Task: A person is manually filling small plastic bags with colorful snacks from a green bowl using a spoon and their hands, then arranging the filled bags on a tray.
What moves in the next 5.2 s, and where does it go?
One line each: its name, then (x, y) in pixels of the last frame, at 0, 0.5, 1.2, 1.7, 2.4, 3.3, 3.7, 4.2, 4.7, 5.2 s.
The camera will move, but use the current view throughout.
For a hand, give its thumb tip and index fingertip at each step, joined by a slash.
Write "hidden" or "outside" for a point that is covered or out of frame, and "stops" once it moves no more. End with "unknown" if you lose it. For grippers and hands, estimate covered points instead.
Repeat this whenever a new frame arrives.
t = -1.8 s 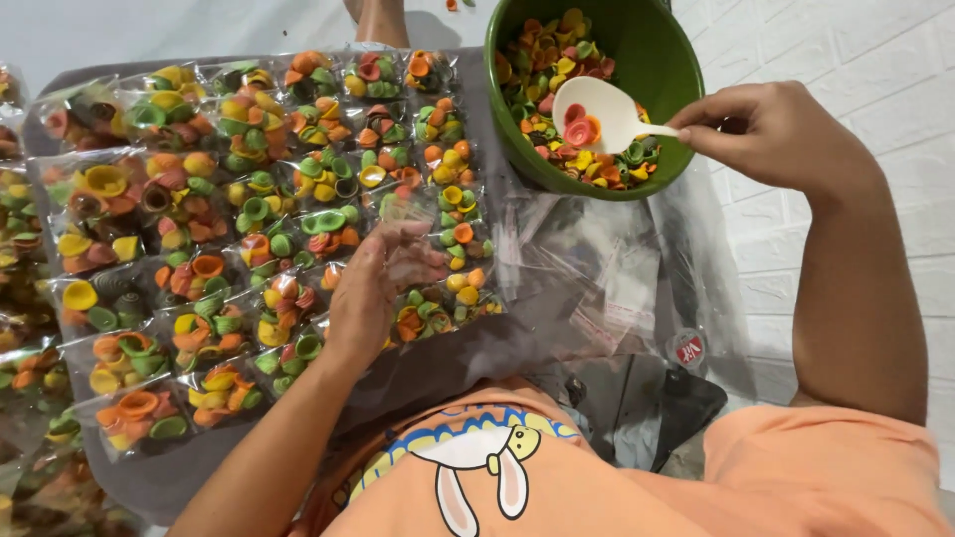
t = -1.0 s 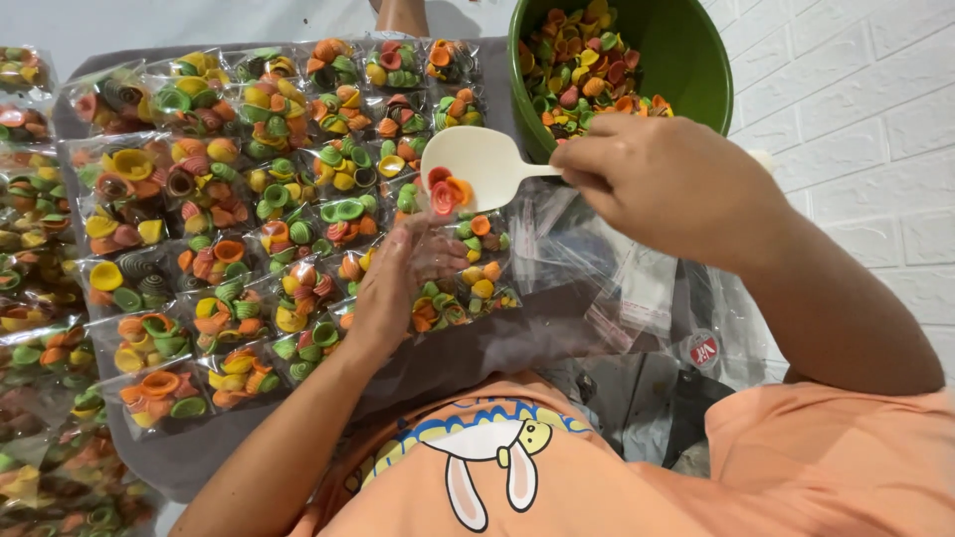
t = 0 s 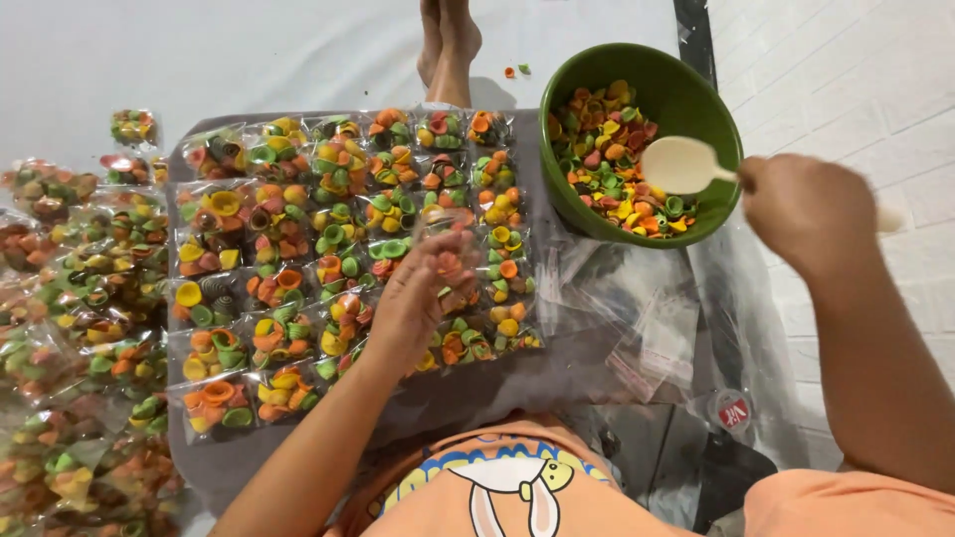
white plastic spoon: (719, 173) (660, 199) (684, 197) (691, 188) (558, 212) (695, 142) (643, 167) (674, 162) (588, 210) (557, 220)
small clear plastic snack bag: (446, 254) (444, 251) (450, 263) (454, 261) (482, 292) (456, 270) (450, 258) (455, 255) (480, 276) (483, 282)
left hand: (435, 259)/(457, 238) (426, 254)/(450, 225) (439, 270)/(446, 234) (473, 300)/(461, 233) (489, 323)/(486, 257) (434, 266)/(461, 248) (456, 286)/(458, 250) (468, 295)/(463, 236) (482, 316)/(480, 251) (481, 318)/(480, 254)
right hand: (763, 189)/(755, 201) (696, 207)/(696, 197) (721, 210)/(715, 202) (733, 202)/(722, 195) (603, 225)/(595, 210) (729, 154)/(721, 155) (679, 177)/(671, 167) (711, 177)/(705, 169) (637, 222)/(623, 213) (601, 229)/(590, 215)

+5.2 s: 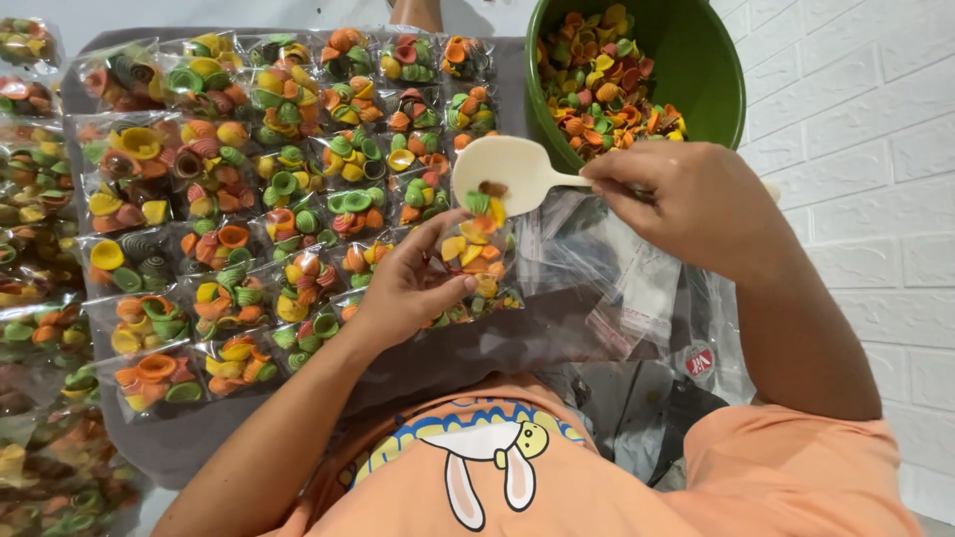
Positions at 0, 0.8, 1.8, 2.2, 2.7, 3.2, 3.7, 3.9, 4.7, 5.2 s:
white plastic spoon: (557, 179) (671, 140) (631, 143) (638, 128) (640, 123) (651, 122) (647, 124) (620, 116) (611, 116) (611, 116)
small clear plastic snack bag: (472, 246) (429, 204) (547, 65) (515, 67) (497, 83) (505, 90) (455, 137) (374, 243) (255, 310) (380, 285)
left hand: (469, 285)/(468, 215) (425, 214)/(431, 186) (529, 105)/(559, 77) (491, 87)/(489, 66) (483, 111)/(465, 91) (472, 100)/(475, 77) (456, 160)/(468, 112) (392, 271)/(394, 219) (217, 309)/(240, 288) (379, 307)/(378, 254)
right hand: (605, 190)/(593, 174) (714, 167)/(713, 140) (673, 168)/(668, 145) (676, 157)/(670, 136) (676, 150)/(669, 128) (686, 146)/(680, 129) (676, 148)/(672, 136) (659, 156)/(662, 126) (680, 299)/(686, 272) (664, 297)/(666, 276)

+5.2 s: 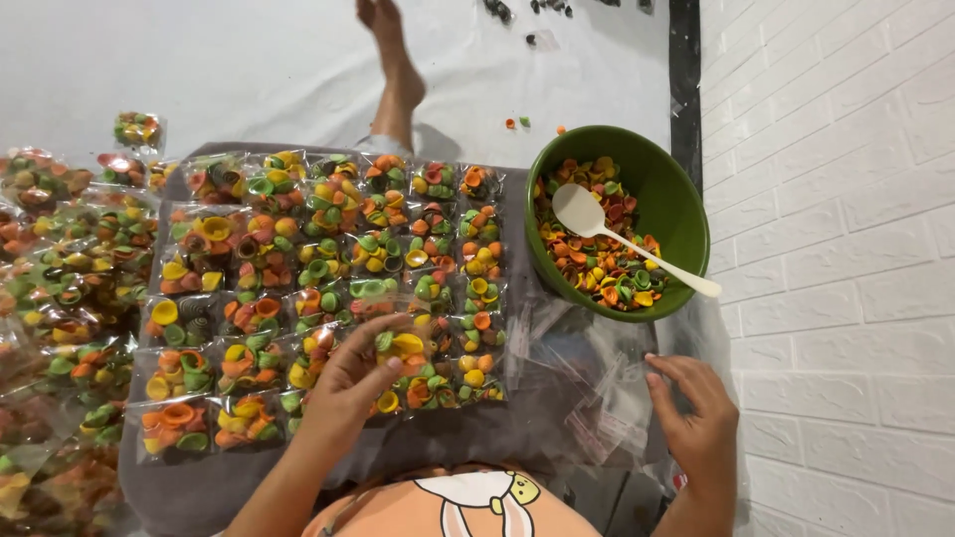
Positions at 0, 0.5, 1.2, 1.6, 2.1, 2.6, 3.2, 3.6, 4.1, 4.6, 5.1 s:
white plastic spoon: (610, 233) (610, 233) (639, 208) (617, 219) (621, 216) (603, 224) (601, 239) (564, 237) (634, 219) (589, 213) (589, 213)
small clear plastic snack bag: (401, 343) (433, 317) (429, 303) (425, 292) (432, 297) (434, 300) (447, 299) (456, 297) (441, 292) (432, 263) (454, 322)
left hand: (398, 362)/(404, 316) (434, 356)/(438, 296) (418, 319)/(413, 286) (405, 311)/(411, 275) (413, 324)/(412, 283) (418, 321)/(418, 287) (438, 323)/(437, 291) (445, 324)/(442, 289) (432, 325)/(429, 279) (420, 290)/(417, 261) (462, 360)/(456, 298)
right hand: (648, 383)/(650, 365) (680, 261)/(688, 230) (672, 240)/(675, 228) (649, 242)/(650, 235) (656, 238)/(653, 231) (641, 241)/(638, 236) (648, 258)/(640, 245) (619, 253)/(614, 233) (671, 237)/(672, 232) (568, 259)/(568, 235) (489, 331)/(487, 321)

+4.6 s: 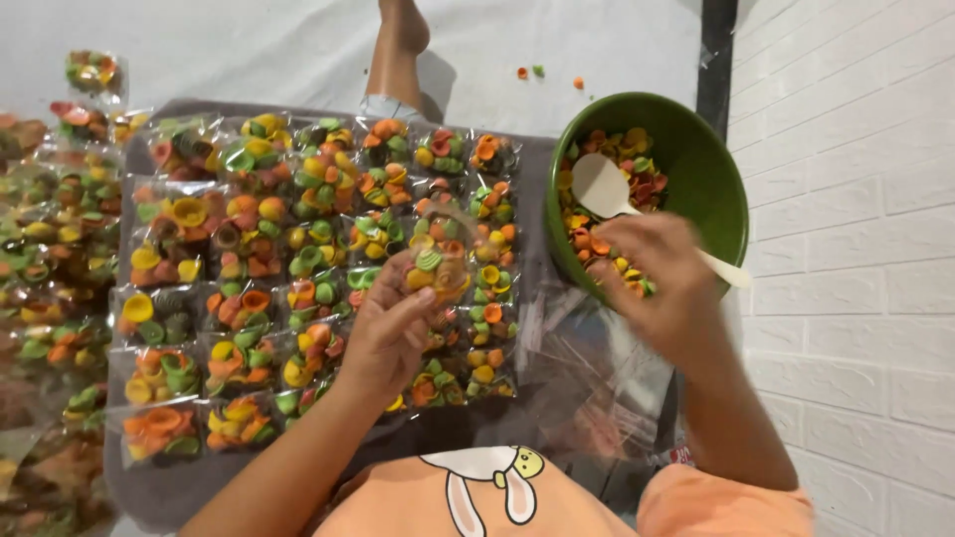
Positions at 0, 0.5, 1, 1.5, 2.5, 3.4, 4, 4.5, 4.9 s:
small clear plastic snack bag: (439, 260) (462, 329) (466, 365) (468, 343) (472, 349) (446, 372) (434, 378) (335, 322) (235, 277)
left hand: (425, 291)/(421, 256) (470, 373)/(465, 302) (480, 384)/(484, 362) (463, 348)/(464, 328) (453, 337)/(465, 332) (432, 366)/(441, 343) (430, 379)/(434, 346) (347, 349)/(300, 301) (234, 309)/(144, 247)
right hand: (593, 264)/(596, 237) (501, 340)/(499, 329) (510, 373)/(506, 358) (486, 352)/(490, 328) (500, 336)/(495, 332) (478, 355)/(480, 353) (470, 375)/(444, 383) (347, 354)/(360, 286) (253, 277)/(258, 240)

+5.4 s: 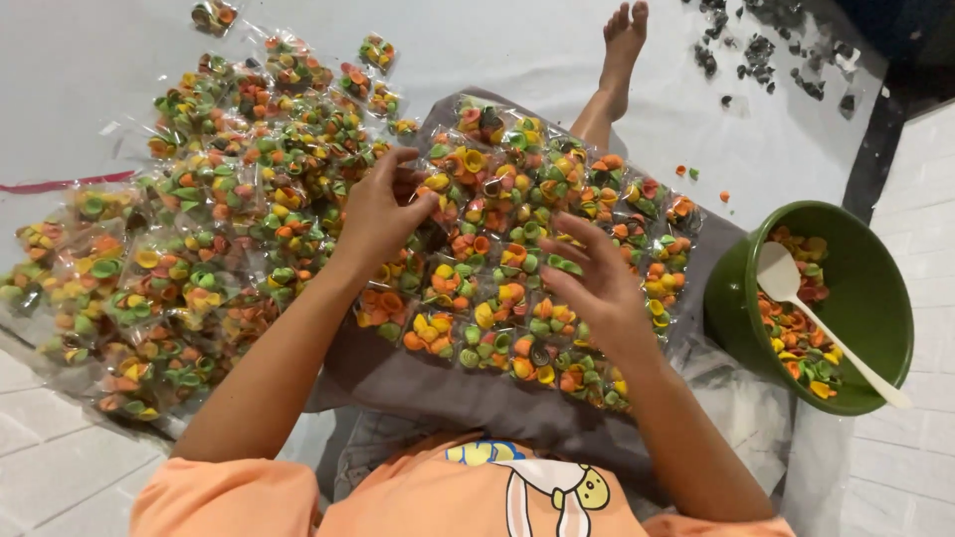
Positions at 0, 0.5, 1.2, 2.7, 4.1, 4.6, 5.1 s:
small clear plastic snack bag: hidden hidden hidden (713, 447) (623, 353) (609, 368) (623, 375)
left hand: (437, 201)/(418, 154) (404, 204)/(381, 158) (398, 261)/(382, 218) (660, 399)/(685, 396) (626, 347)/(629, 342) (620, 366)/(608, 355) (620, 389)/(613, 371)
right hand: (546, 278)/(561, 220) (714, 485)/(738, 441) (742, 503)/(782, 484) (708, 446)/(718, 442) (679, 431)/(715, 391) (613, 401)/(667, 365) (646, 389)/(654, 370)

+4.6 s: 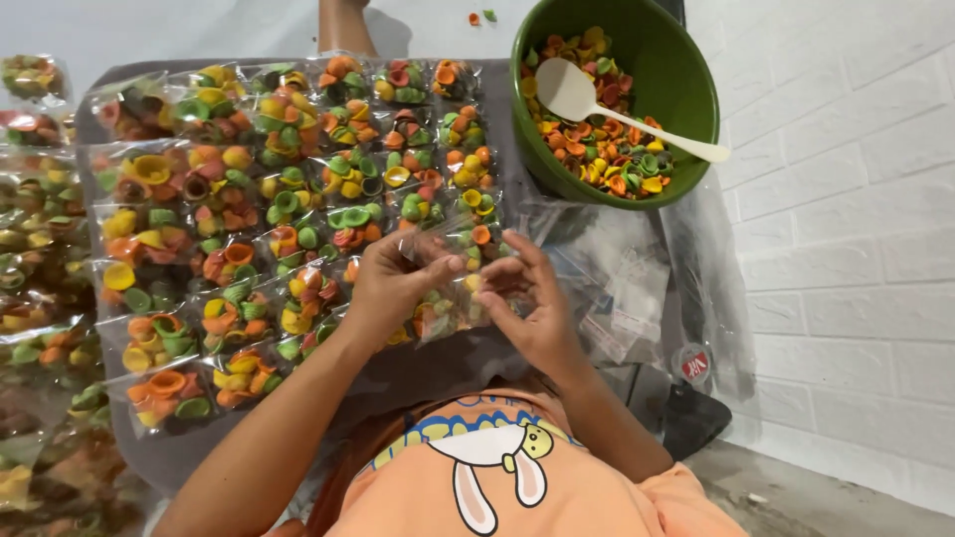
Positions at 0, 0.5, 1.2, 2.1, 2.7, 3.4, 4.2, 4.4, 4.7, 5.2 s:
white plastic spoon: (603, 110) (603, 110) (603, 110) (603, 110) (603, 110) (646, 111) (649, 143) (654, 140) (657, 144) (658, 151)
small clear plastic snack bag: (457, 272) (458, 276) (473, 276) (490, 277) (442, 255) (434, 253) (432, 243) (430, 242) (422, 235) (423, 227)
left hand: (463, 264)/(450, 259) (475, 285)/(460, 272) (446, 263)/(454, 260) (479, 300)/(481, 226) (421, 255)/(460, 240) (403, 253)/(445, 229) (410, 241)/(436, 251) (408, 240)/(444, 232) (396, 236)/(430, 234) (397, 231)/(443, 229)
right hand: (479, 298)/(507, 234) (473, 282)/(465, 261) (482, 303)/(488, 269) (503, 291)/(490, 286) (587, 246)/(592, 204) (676, 121)/(679, 118) (682, 153)/(683, 147) (687, 151)/(686, 146) (692, 154)/(690, 150) (694, 163)/(692, 157)

